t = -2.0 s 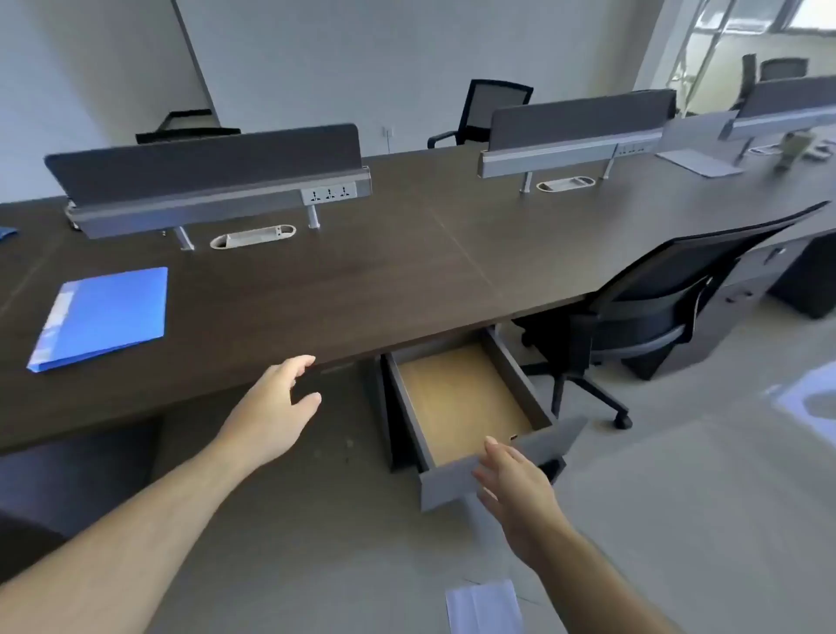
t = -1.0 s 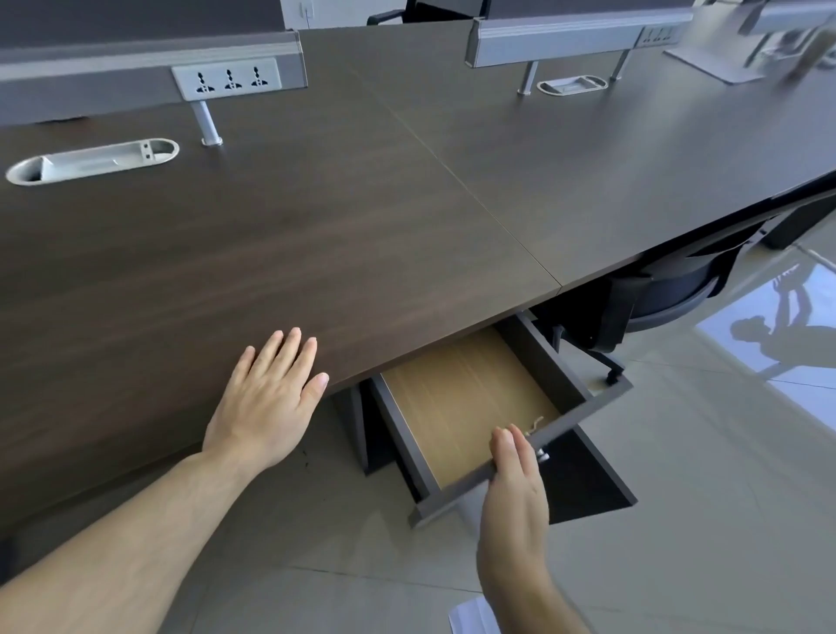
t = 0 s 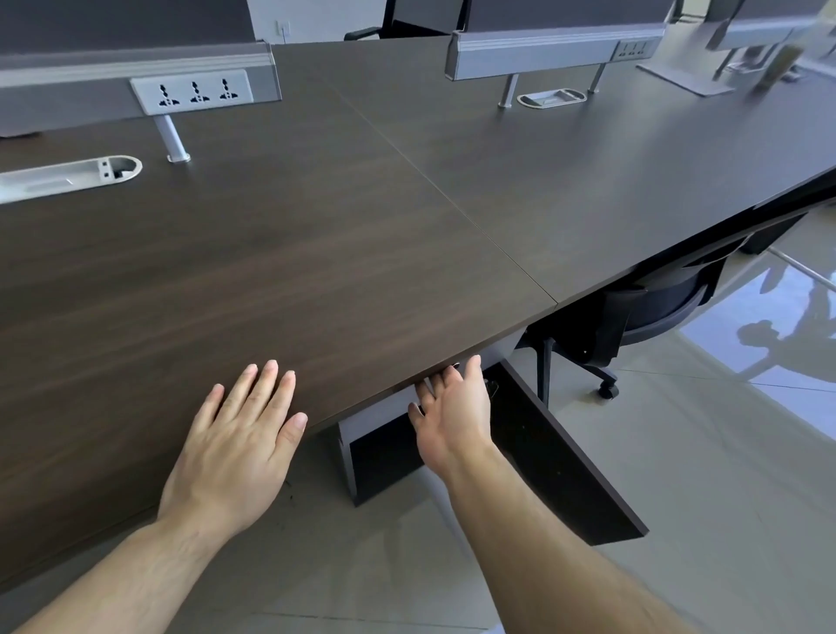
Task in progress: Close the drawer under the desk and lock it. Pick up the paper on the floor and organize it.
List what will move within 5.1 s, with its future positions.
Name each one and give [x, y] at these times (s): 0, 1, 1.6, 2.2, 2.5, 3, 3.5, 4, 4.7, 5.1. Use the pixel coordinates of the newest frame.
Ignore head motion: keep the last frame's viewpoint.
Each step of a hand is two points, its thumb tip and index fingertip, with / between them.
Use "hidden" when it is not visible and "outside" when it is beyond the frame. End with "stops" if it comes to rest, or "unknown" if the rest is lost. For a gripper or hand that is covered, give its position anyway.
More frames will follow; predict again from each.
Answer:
grey drawer with wooden bottom: [398, 408] [424, 390] stops
brown cabinet door: [562, 460] [516, 477] [422, 457] [411, 446] stops
small drawer key: [450, 371] [450, 371] [450, 371] [450, 371] [453, 369] [454, 367] [455, 366] [456, 369] [456, 382] [459, 446]
left hand: [296, 417]/[281, 375] [296, 416]/[283, 375] [294, 415]/[281, 379] [294, 417]/[282, 380] [294, 415]/[281, 379] [295, 415]/[281, 377] [295, 415]/[283, 376] [294, 416]/[282, 376] [293, 414]/[286, 372] outside
right hand: [474, 353]/[440, 362] [544, 444]/[543, 428] [443, 418]/[432, 415] [452, 375]/[436, 385] [467, 364]/[453, 371] [452, 366]/[455, 386] [453, 369]/[455, 381] [477, 383]/[467, 389] [462, 387]/[459, 384] [450, 611]/[452, 608]

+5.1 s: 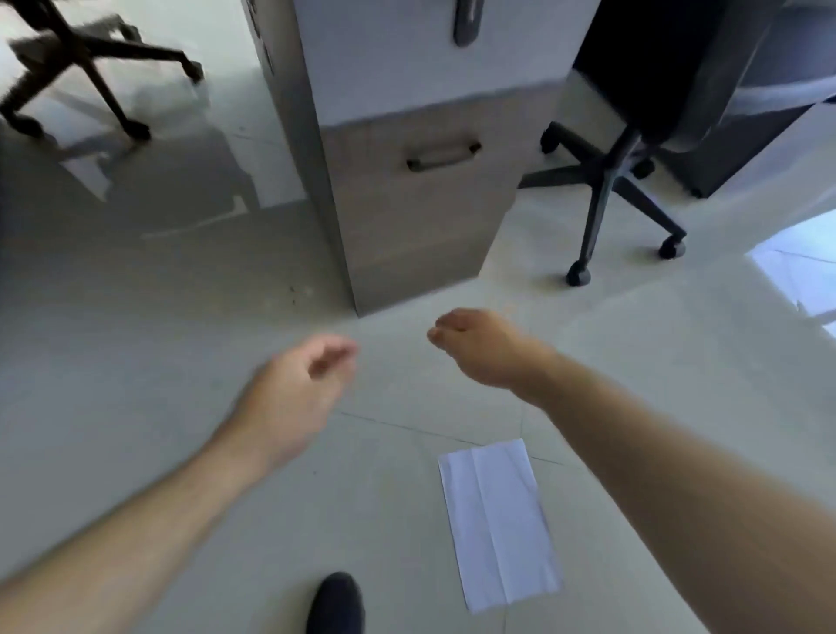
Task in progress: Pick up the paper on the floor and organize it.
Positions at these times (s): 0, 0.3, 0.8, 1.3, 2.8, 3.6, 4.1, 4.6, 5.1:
blank-faced white paper sheet: [499, 523] [499, 523] [482, 510] [325, 459] outside outside outside hidden hidden
left hand: [354, 362]/[366, 360] [455, 493]/[452, 502] [459, 528]/[457, 529] [245, 626]/[247, 600] outside outside outside outside unknown
right hand: [434, 330]/[438, 342] [493, 468]/[503, 449] [516, 514]/[524, 497] [365, 506]/[372, 515] outside outside outside outside outside

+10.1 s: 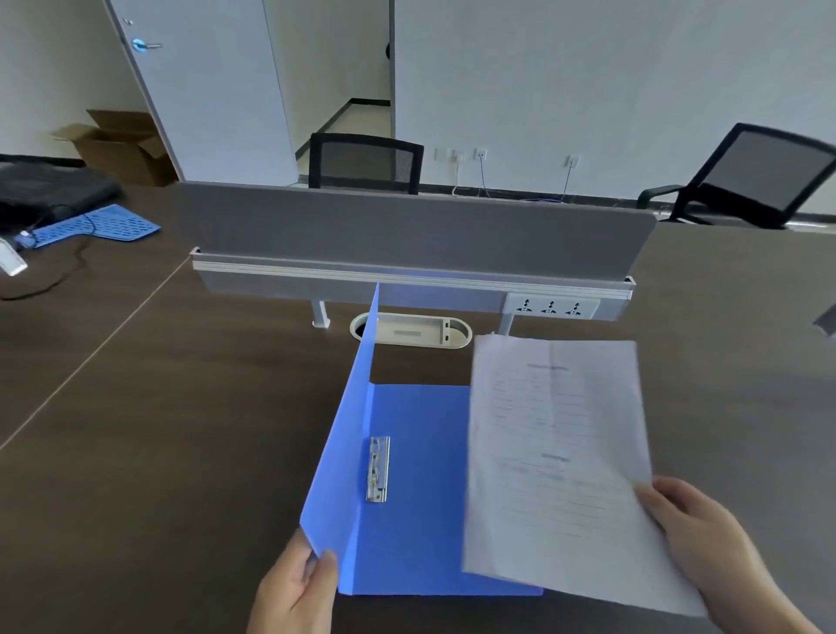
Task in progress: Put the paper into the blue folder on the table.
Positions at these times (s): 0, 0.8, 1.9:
white paper sheet with printed tables: [562, 468] [441, 474] hidden
blue folder: [411, 486] [422, 487] [440, 485]
left hand: [334, 555]/[346, 519] [351, 545]/[380, 485] [350, 618]/[385, 519]
right hand: [637, 491]/[631, 496] [517, 485]/[514, 497] [520, 512]/[525, 513]

